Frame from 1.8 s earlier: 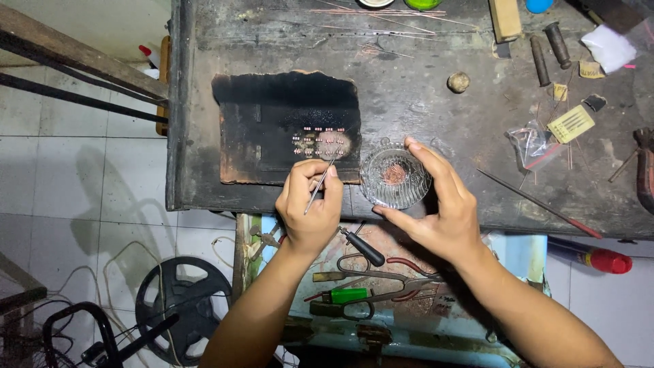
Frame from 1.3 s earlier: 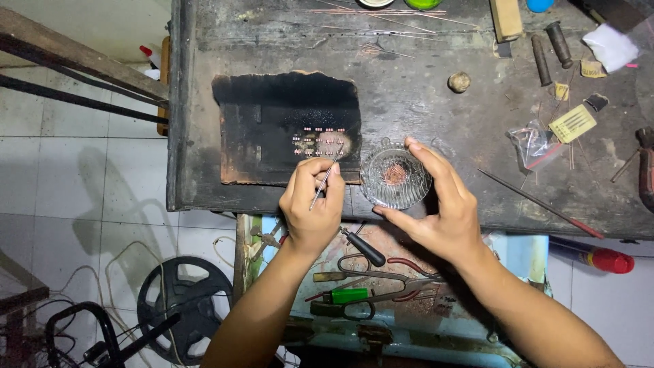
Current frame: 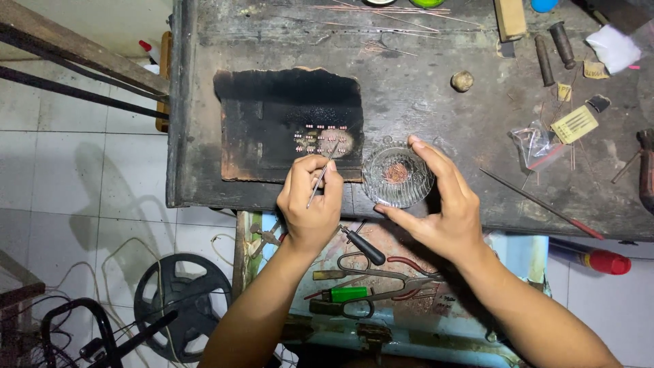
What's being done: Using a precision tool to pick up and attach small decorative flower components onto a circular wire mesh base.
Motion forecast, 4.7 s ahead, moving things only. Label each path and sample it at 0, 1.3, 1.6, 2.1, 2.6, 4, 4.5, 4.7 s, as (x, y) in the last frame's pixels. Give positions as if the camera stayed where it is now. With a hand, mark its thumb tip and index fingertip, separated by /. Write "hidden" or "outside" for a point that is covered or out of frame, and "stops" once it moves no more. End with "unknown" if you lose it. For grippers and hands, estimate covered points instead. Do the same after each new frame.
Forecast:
metal tweezers: (322, 177) (359, 210) (361, 208) (360, 207) (301, 184) (296, 173) stops
left hand: (327, 165)/(325, 165) (372, 201)/(368, 197) (376, 197)/(372, 192) (376, 194)/(372, 190) (311, 168)/(310, 168) (303, 159)/(302, 160) stops

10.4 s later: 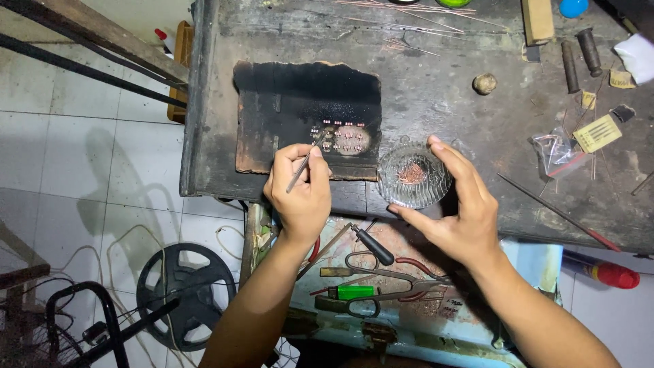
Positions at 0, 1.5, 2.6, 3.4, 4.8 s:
metal tweezers: (304, 165) (302, 178) (319, 186) (306, 162) (376, 201)
left hand: (312, 151)/(311, 153) (310, 160)/(310, 165) (331, 170)/(328, 173) (314, 151)/(315, 150) (389, 194)/(381, 192)

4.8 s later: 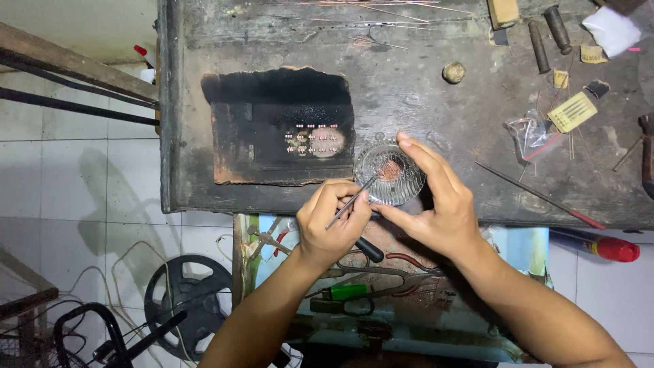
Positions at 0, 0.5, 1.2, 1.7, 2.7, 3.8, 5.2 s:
metal tweezers: (352, 201) (355, 202) (317, 209) (255, 173) (258, 173) (264, 173) (345, 217)
left hand: (364, 194)/(356, 192) (367, 192)/(360, 191) (335, 193)/(329, 189) (261, 160)/(259, 162) (261, 164)/(261, 165) (269, 159)/(267, 161) (360, 205)/(353, 200)

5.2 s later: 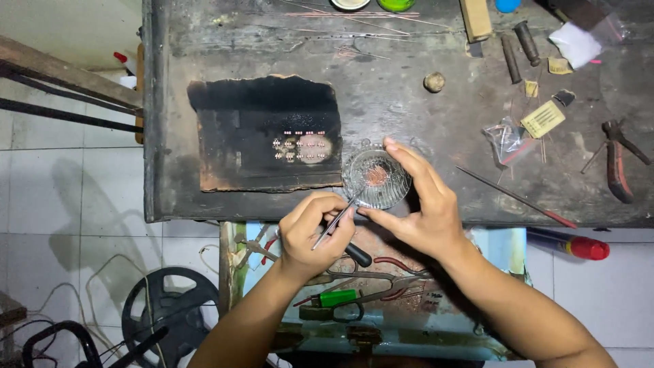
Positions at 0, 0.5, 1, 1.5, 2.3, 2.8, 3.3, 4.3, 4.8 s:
metal tweezers: (335, 221) (345, 213) (342, 216) (311, 213) (266, 170) (267, 169) (268, 170) (337, 216) (338, 214)
left hand: (350, 209)/(343, 204) (358, 205)/(353, 202) (357, 204)/(352, 201) (328, 195)/(324, 194) (273, 156)/(269, 160) (273, 157)/(271, 158) (273, 156)/(272, 160) (353, 201)/(348, 200) (354, 200)/(346, 198)

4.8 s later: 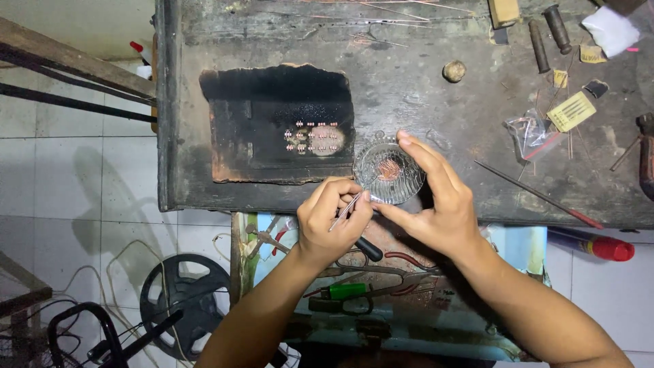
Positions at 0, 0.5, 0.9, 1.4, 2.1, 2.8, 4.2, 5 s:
metal tweezers: (348, 208) (347, 207) (345, 209) (348, 209) (352, 204) (350, 210) (286, 163) (346, 215)
left hand: (366, 194)/(358, 192) (365, 194)/(357, 190) (362, 193)/(355, 193) (366, 194)/(358, 192) (365, 193)/(358, 193) (364, 195)/(358, 193) (294, 147)/(291, 153) (365, 201)/(359, 198)

